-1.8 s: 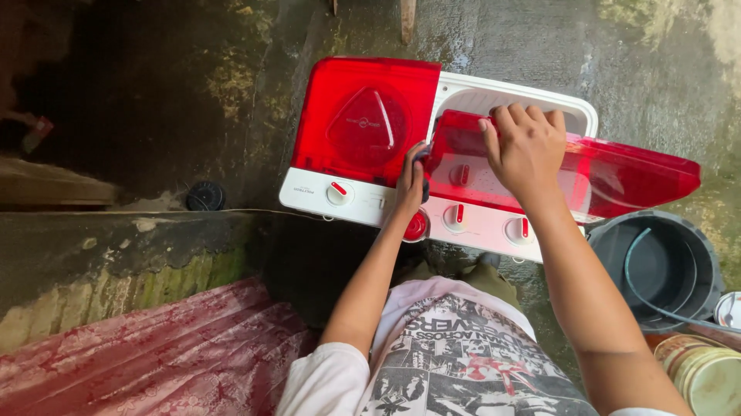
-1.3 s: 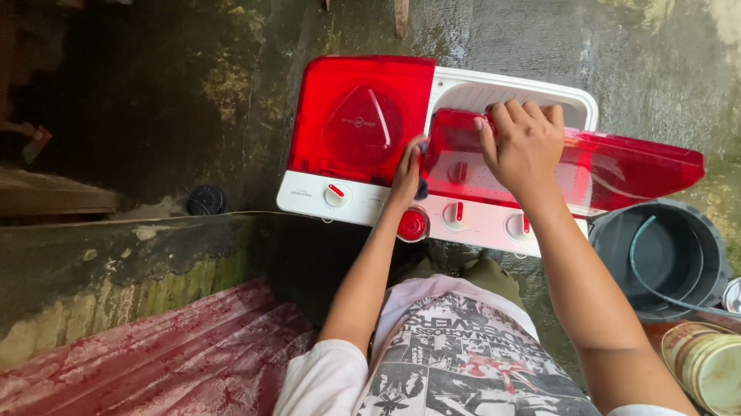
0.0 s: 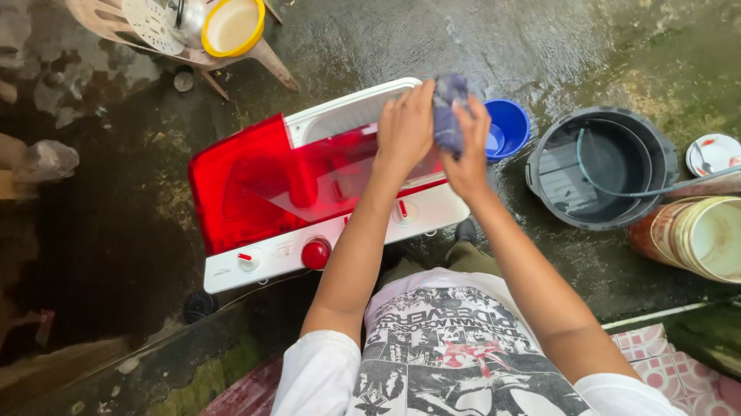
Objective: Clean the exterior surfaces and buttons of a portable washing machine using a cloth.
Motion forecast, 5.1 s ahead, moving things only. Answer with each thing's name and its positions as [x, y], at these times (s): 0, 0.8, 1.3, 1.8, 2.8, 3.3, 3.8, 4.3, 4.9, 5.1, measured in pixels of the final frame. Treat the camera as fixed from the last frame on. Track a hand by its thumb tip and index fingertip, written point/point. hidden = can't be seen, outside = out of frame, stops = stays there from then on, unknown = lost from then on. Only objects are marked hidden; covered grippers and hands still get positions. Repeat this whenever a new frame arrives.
blue-gray plaid cloth: [449, 112] [460, 133] [451, 97] [458, 154] [437, 111] [293, 169] [318, 153] [296, 213] [308, 186] [373, 162]
large translucent red washer lid: [353, 173] [371, 160] [364, 161] [366, 160] [351, 167] [350, 165] [343, 169] [341, 162] [353, 160] [346, 158]
left hand: [432, 102]/[432, 95] [436, 94]/[429, 110] [436, 91]/[428, 110] [438, 89]/[430, 106] [332, 139]/[328, 135] [235, 166]/[247, 162] [239, 172]/[257, 162] [253, 170]/[261, 149] [262, 170]/[270, 153] [259, 173]/[271, 155]
right hand: [445, 145]/[456, 104] [466, 146]/[466, 120] [461, 123]/[454, 92] [470, 144]/[454, 143] [424, 145]/[435, 112] [278, 207]/[264, 193] [299, 173]/[300, 154] [288, 226]/[290, 208] [299, 210]/[298, 187] [357, 179]/[373, 160]

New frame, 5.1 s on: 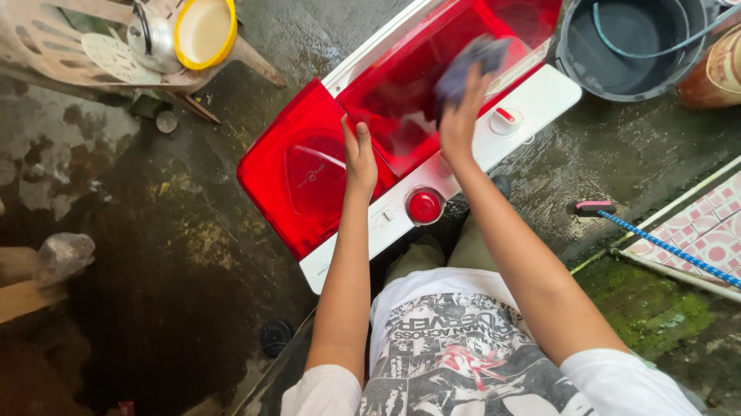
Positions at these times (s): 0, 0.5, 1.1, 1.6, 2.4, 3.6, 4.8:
blue-gray plaid cloth: [470, 69] [455, 108] [475, 58] [452, 42] [548, 23] [389, 137] [277, 169]
large translucent red washer lid: [440, 75] [444, 71] [479, 54] [530, 25] [525, 34] [445, 75] [396, 102]
left hand: [358, 124]/[349, 110] [357, 130]/[349, 111] [334, 98]/[335, 101] [343, 77]/[350, 92] [356, 82]/[359, 97] [340, 132]/[346, 105] [311, 208]/[306, 169]
right hand: [452, 101]/[472, 64] [448, 104]/[477, 93] [457, 96]/[468, 60] [438, 93]/[435, 50] [544, 23]/[576, 1] [391, 173]/[376, 159] [305, 216]/[257, 198]

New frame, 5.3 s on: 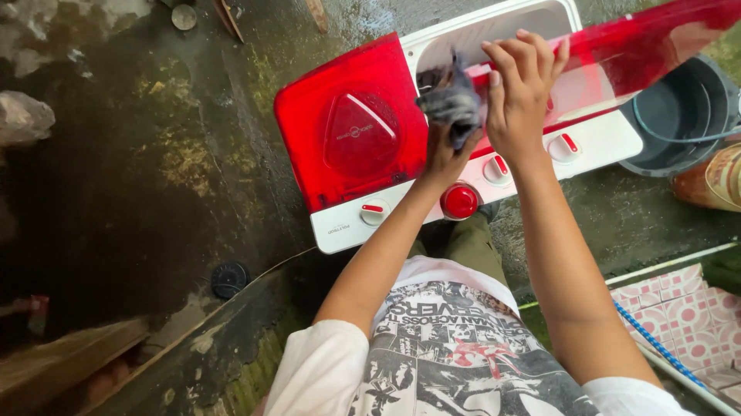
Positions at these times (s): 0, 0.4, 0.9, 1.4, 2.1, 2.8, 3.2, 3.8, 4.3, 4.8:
blue-gray plaid cloth: [450, 99] [447, 99] [435, 108] [429, 124] [497, 67] [487, 60] [529, 54] outside [601, 40] outside
large translucent red washer lid: [579, 72] [584, 70] [579, 75] [575, 74] [611, 73] [588, 77] [610, 60] [614, 71] [596, 78] [570, 85]
left hand: [481, 133]/[473, 120] [469, 122]/[457, 104] [423, 102]/[447, 102] [425, 113]/[445, 108] [510, 102]/[483, 64] [520, 70]/[493, 53] [589, 36]/[581, 16] [686, 24]/outside [655, 17]/[626, 20] outside
right hand: [492, 72]/[487, 47] [491, 70]/[486, 44] [491, 76]/[486, 51] [487, 73]/[484, 48] [537, 80]/[545, 34] [640, 67]/[647, 14] [660, 48]/outside [693, 39]/[705, 5] [729, 31]/outside outside

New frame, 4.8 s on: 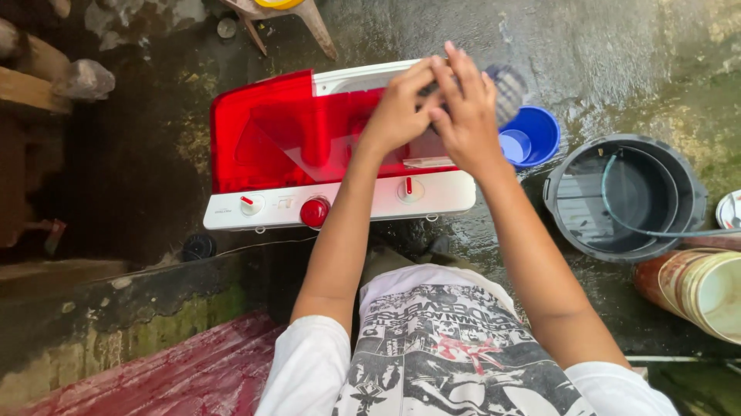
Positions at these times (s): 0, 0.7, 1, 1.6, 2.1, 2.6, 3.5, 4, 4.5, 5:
blue-gray plaid cloth: [500, 92] [423, 166] [401, 168] [436, 180] [416, 190] [379, 198] [360, 207] [421, 204] [372, 217] [391, 219]
large translucent red washer lid: [365, 132] [374, 108] [369, 111] [370, 134] stops
left hand: [440, 103]/[454, 67] [390, 80]/[377, 50] [395, 88]/[380, 55] [395, 183]/[400, 160] [349, 194]/[353, 179] [331, 190]/[343, 174] [324, 193]/[340, 174] [335, 197]/[349, 179] [320, 215]/[331, 196] [291, 259]/[293, 243]
right hand: [428, 107]/[435, 61] [442, 183]/[435, 165] [412, 189]/[409, 154] [437, 202]/[447, 179] [408, 209]/[422, 201] [357, 190]/[370, 175] [356, 233]/[357, 215] [416, 227]/[423, 211] [352, 233]/[335, 214] [376, 235]/[370, 226]

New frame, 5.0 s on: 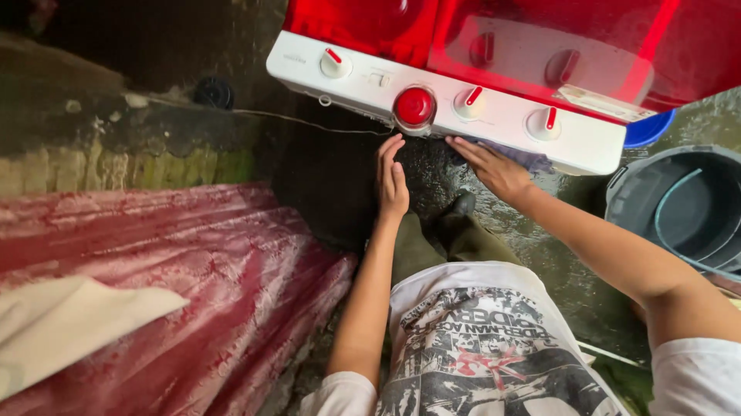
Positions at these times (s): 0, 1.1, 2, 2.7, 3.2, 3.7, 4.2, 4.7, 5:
blue-gray plaid cloth: [509, 157] [609, 167] [589, 145] [606, 140] [648, 174] outside outside outside [728, 95]
left hand: [395, 161]/[401, 141] [551, 149]/[565, 138] [662, 122]/[661, 116] [667, 122]/[662, 122] [673, 136]/[670, 134] outside outside outside [696, 149]/[686, 112]
right hand: [483, 169]/[476, 155] [592, 183]/[627, 172] [608, 157]/[589, 149] [617, 149]/[601, 141] [636, 200]/[640, 196] outside outside outside outside

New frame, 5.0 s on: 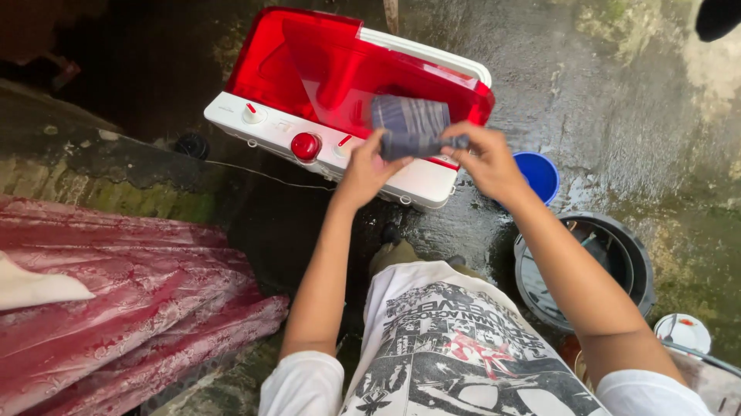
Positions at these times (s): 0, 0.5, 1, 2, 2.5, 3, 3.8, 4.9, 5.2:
blue-gray plaid cloth: [411, 127] [388, 151] [392, 151] [496, 189] [507, 230] [451, 196] [445, 199] [456, 186] [451, 202]
left hand: [411, 161]/[401, 138] [392, 149]/[383, 145] [372, 155]/[373, 152] [493, 221]/[487, 195] [484, 238]/[480, 221] [433, 208]/[429, 190] [433, 216]/[419, 202] [439, 218]/[426, 204] [439, 210]/[427, 203]
right hand: [445, 150]/[444, 139] [390, 156]/[393, 125] [392, 178]/[398, 144] [522, 183]/[501, 177] [532, 219]/[506, 211] [447, 210]/[459, 188] [443, 207]/[451, 186] [460, 191]/[463, 167] [451, 207]/[458, 187]

